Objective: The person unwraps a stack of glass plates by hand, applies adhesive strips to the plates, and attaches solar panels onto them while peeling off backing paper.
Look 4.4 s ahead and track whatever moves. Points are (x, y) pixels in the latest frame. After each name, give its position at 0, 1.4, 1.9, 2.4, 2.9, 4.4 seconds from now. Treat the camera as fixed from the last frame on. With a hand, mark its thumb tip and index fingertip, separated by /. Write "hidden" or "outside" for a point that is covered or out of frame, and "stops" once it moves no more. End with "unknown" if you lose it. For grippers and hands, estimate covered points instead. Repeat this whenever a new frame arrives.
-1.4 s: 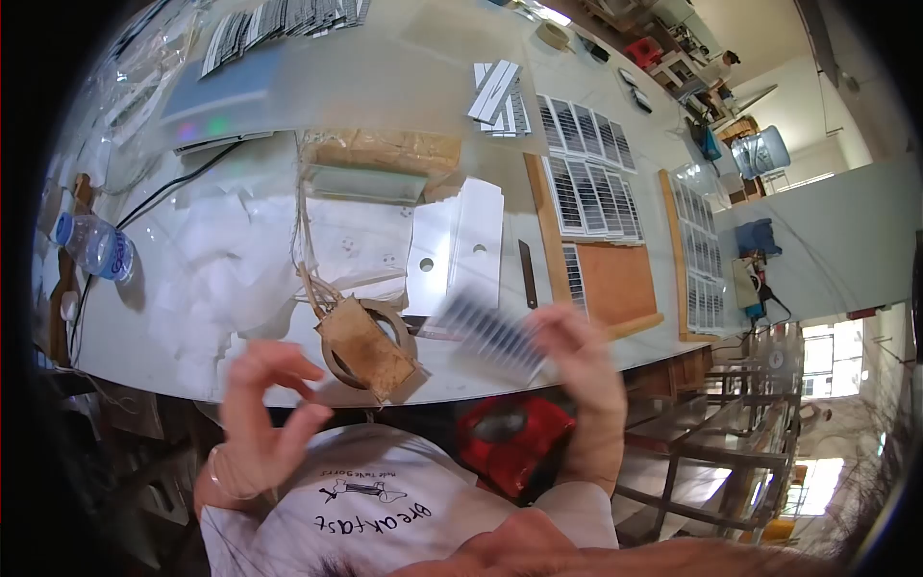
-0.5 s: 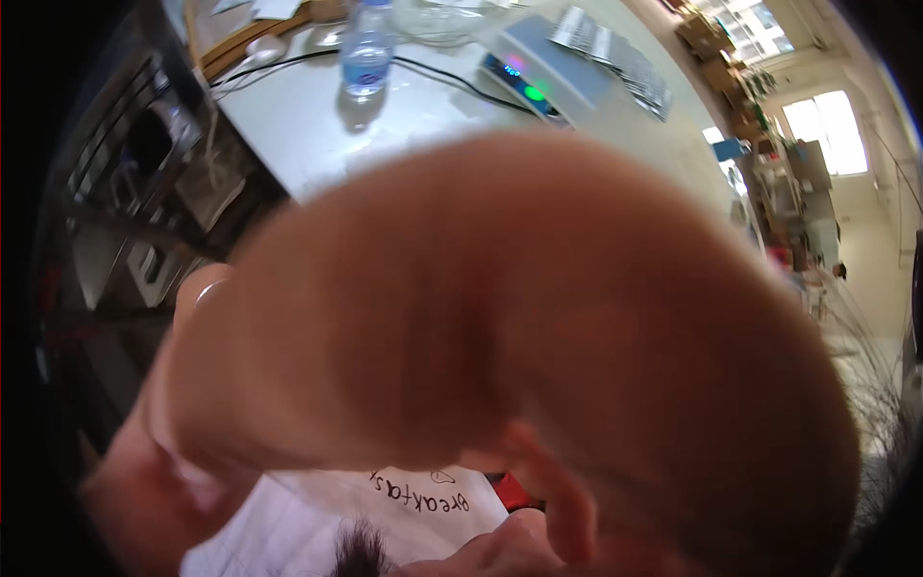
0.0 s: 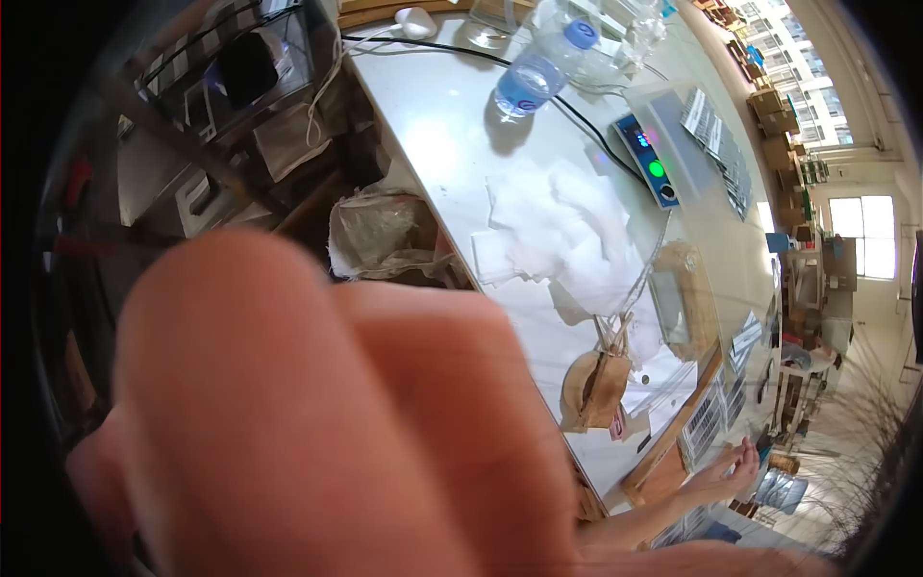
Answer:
left hand: (512, 549)/(534, 514) (385, 252)/(392, 245) (337, 235)/(326, 220) (345, 224)/(342, 216) (351, 222)/(344, 214) (507, 360)/(529, 281)
right hand: (744, 446)/(746, 448) (653, 459)/(662, 462) (653, 454)/(663, 456) (649, 460)/(659, 463) (650, 461)/(661, 464) (470, 482)/(615, 409)

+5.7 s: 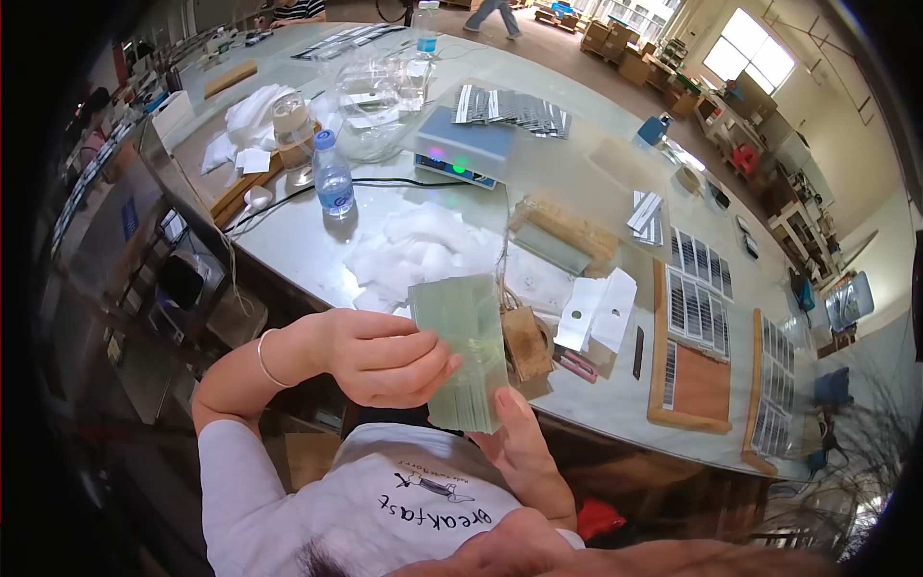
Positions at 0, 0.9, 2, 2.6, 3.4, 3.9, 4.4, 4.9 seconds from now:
stack of greenish glass plates: (461, 351) (510, 372) hidden (572, 242) (545, 264) stops
clear plastic wrap: (459, 339) (329, 160) hidden (189, 249) (245, 279) (317, 318) hidden hidden
woven sack: hidden hidden hidden hidden hidden (346, 331) (367, 311) (379, 337)
left hand: (433, 353)/(434, 363) (311, 153)/(334, 151) unknown
right hand: (504, 383)/(458, 356) (534, 423)/(523, 367) unknown

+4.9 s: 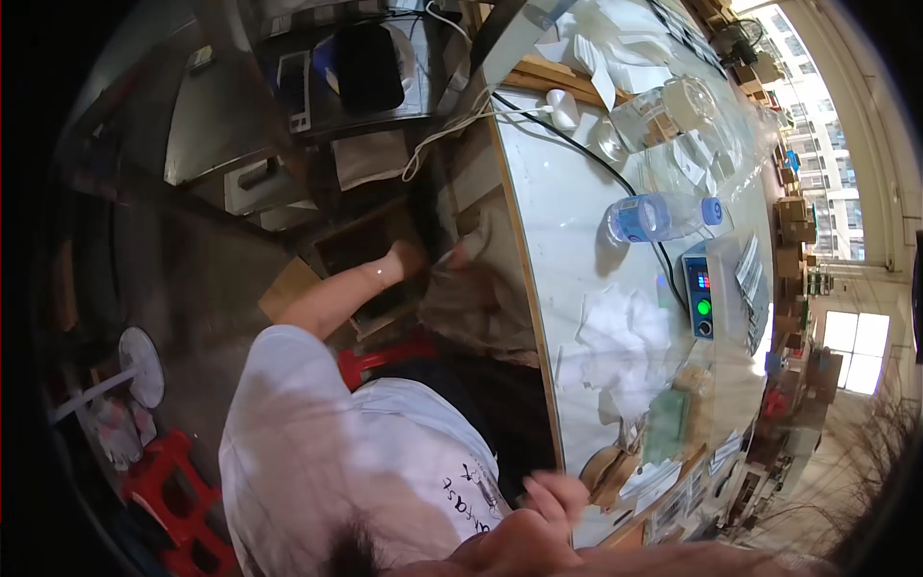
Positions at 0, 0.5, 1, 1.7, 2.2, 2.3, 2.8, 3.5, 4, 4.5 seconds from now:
woven sack: (479, 296) (486, 283) (478, 285) (481, 288) (486, 280) (485, 276) (473, 282) stops
left hand: (415, 270)/(414, 268) (509, 334)/(521, 332) (473, 252)/(481, 245) (471, 263)/(479, 248) (503, 288)/(504, 278) (513, 302)/(517, 291) (461, 241)/(471, 228) (359, 282)/(349, 272) (355, 288)/(352, 284) (356, 288)/(348, 278)
right hand: (526, 480)/(534, 471) (462, 342)/(463, 332) (479, 343)/(484, 334) (446, 329)/(440, 317) (447, 337)/(434, 320) (448, 337)/(436, 323) (449, 344)/(455, 322) (486, 374)/(487, 360) stops

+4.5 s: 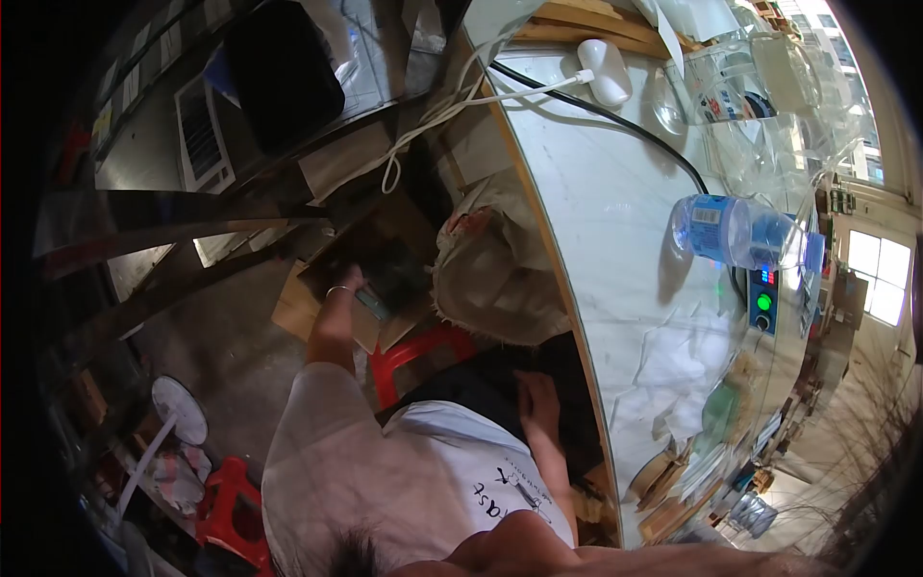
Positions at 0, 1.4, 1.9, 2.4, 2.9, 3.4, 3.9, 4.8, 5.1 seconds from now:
woven sack: (498, 270) (498, 270) (498, 270) (489, 293) (505, 339) stops
stack of greenish glass plates: (371, 301) (372, 296) (397, 305) (461, 367) (555, 514) (608, 522) (639, 549) (719, 484) (716, 454)
clear plastic wrap: hidden hidden (396, 305) (460, 366) (553, 509) (638, 549) (717, 568) (661, 494) (528, 373)
left hand: (368, 283)/(357, 273) (367, 287)/(364, 279) (375, 314)/(381, 300) (439, 377)/(457, 348) (523, 531)/(590, 516) (643, 541)/(650, 546) outside (656, 501)/(654, 497) (521, 382)/(530, 369)
right hand: (524, 387)/(519, 373) (522, 394)/(521, 382) (482, 376)/(489, 351) (541, 317)/(545, 309) (571, 500)/(548, 471) (604, 534)/(623, 504) (640, 559)/(662, 537) (705, 501)/(725, 486) (699, 476)/(719, 463)

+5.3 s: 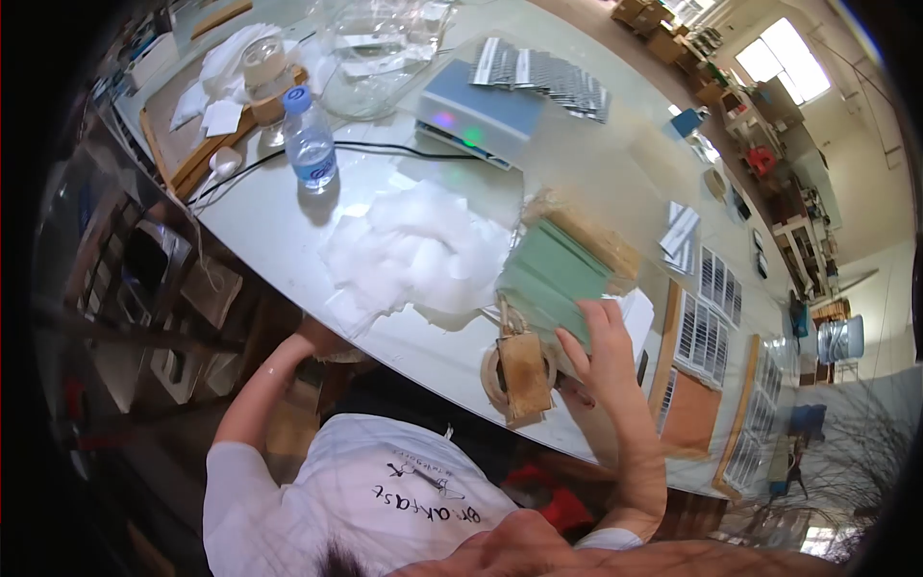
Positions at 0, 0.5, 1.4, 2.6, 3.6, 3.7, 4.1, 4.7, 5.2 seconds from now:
single clear glass plate: hidden hidden (599, 281) (495, 269) (534, 391) (535, 392) (537, 381) (531, 376) (527, 377)
translucent adhesive film strip: hidden hidden hidden (468, 295) (534, 391) (535, 392) (537, 381) (531, 376) (527, 377)
left hand: (364, 324)/(371, 302) (352, 314)/(353, 299) (456, 300)/(476, 286) (456, 288)/(459, 264) (474, 402)/(509, 396) (490, 426)/(520, 425) (508, 434)/(526, 434) (504, 426)/(511, 419) (500, 426)/(507, 420)
right hand: (561, 334)/(581, 304) (556, 321)/(559, 291) (637, 296)/(637, 287) (506, 270)/(506, 233) (552, 385)/(547, 355) (551, 381)/(548, 349) (559, 345)/(564, 322) (556, 337)/(563, 329) (552, 337)/(560, 330)

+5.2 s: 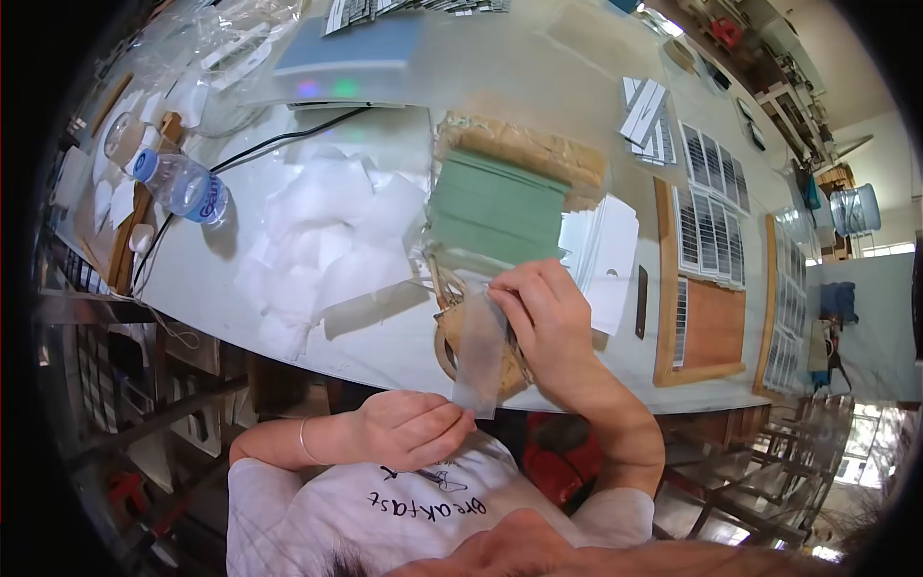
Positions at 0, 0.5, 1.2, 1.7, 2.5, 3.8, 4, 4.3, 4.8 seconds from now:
white-backed solar cell strip: (642, 111) (642, 111) (641, 108) (664, 170) (486, 349) stops
left hand: (463, 420)/(465, 416) (460, 420)/(472, 416) (448, 427)/(459, 420) (424, 436)/(441, 433) (456, 411)/(474, 412) stops
right hand: (500, 296)/(504, 286) (510, 296)/(516, 272) (644, 92)/(662, 72) (678, 142)/(701, 101) (488, 323)/(493, 285) (498, 323)/(504, 290) (507, 345)/(497, 324) (511, 361)/(497, 348) (506, 359)/(493, 347)

